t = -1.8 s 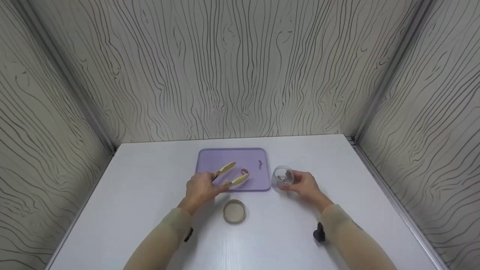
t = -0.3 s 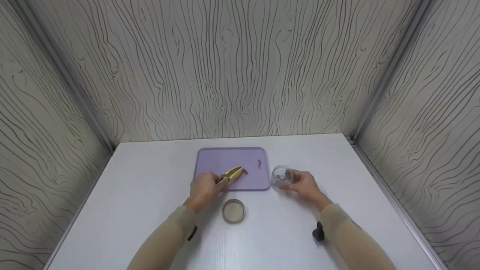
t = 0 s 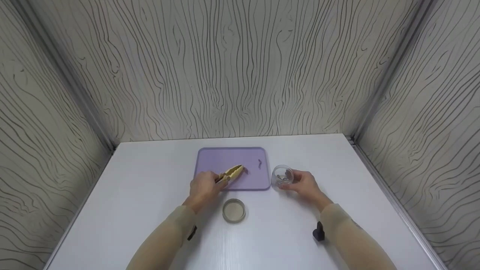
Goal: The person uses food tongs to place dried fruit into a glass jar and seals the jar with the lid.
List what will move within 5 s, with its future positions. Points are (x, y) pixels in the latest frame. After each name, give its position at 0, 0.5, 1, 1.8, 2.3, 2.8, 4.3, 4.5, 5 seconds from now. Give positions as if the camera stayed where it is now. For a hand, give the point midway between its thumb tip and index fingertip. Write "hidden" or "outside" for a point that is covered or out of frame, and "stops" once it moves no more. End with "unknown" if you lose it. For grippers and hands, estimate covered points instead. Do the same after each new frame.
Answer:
yellow-tipped metal tongs: (223, 179) (225, 177) (228, 174) (238, 172) (245, 173) (255, 175) (253, 175) (249, 174) (243, 172)
curved dried fruit strip: (245, 170) (249, 166) (254, 164) (267, 162) (274, 163) (284, 167) hidden hidden hidden
left hand: (230, 189) (232, 188) (237, 185) (248, 182) (255, 183) (265, 185) (262, 189) (259, 187) (251, 186)

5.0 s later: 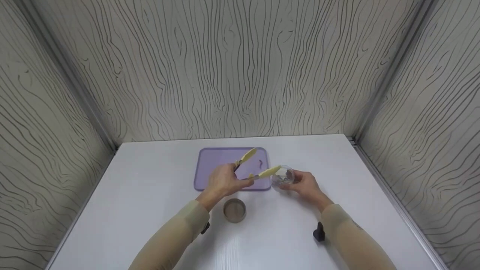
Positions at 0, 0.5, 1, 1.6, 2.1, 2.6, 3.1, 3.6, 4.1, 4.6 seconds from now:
dark dried fruit strip: (260, 164) (260, 164) (260, 164) (260, 164) (260, 164) (261, 162) (261, 161) (260, 158) (260, 154) (264, 153)

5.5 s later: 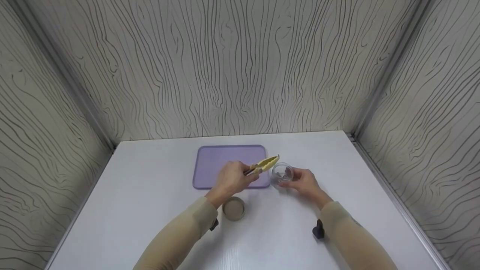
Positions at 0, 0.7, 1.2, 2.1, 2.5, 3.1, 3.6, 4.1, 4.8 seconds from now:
yellow-tipped metal tongs: (252, 170) (256, 177) (257, 179) (259, 180) (256, 180) (240, 173) (215, 171) (195, 168) (168, 171)
dark dried fruit strip: (278, 156) (284, 166) (285, 169) hidden hidden hidden hidden hidden hidden
left hand: (263, 181) (265, 187) (266, 190) (265, 194) (262, 194) (249, 184) (227, 179) (207, 176) (177, 180)

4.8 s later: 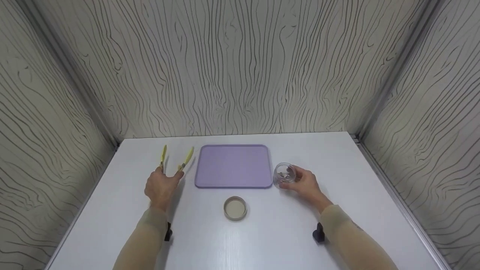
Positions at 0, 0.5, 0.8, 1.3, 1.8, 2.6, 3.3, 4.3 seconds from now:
yellow-tipped metal tongs: (170, 170) (167, 173) (166, 176) (166, 176) stops
left hand: (180, 178) (175, 180) (175, 184) (176, 186) (175, 182) (222, 184) (243, 209) (242, 206)

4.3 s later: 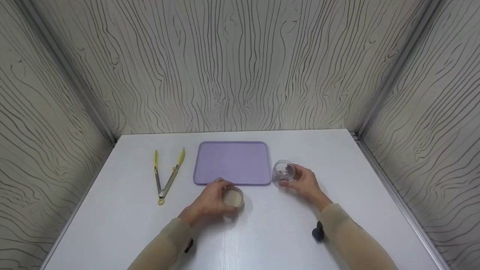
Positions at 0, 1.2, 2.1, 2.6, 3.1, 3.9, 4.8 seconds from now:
small clear glass jar: (283, 172) (265, 177) (267, 179) (265, 180) (266, 183) stops
round beige jar lid: (233, 198) (240, 174) (252, 172) (253, 175) (255, 178) stops
left hand: (241, 204) (251, 179) (261, 176) (264, 178) (267, 182) (260, 176) (265, 183)
right hand: (289, 180) (270, 183) (266, 185) (264, 188) (262, 190) stops

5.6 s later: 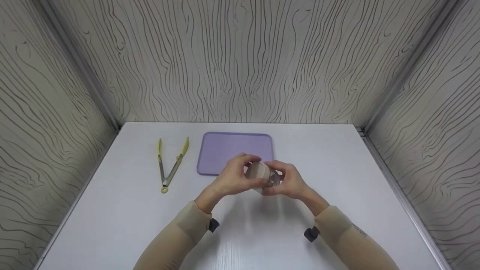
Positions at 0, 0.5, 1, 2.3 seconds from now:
small clear glass jar: (271, 178) (272, 179) (270, 177) (256, 192)
round beige jar lid: (259, 174) (260, 175) (262, 169) (255, 185)
left hand: (270, 177) (270, 179) (268, 173) (263, 191)
right hand: (266, 185) (266, 185) (269, 180) (261, 196)

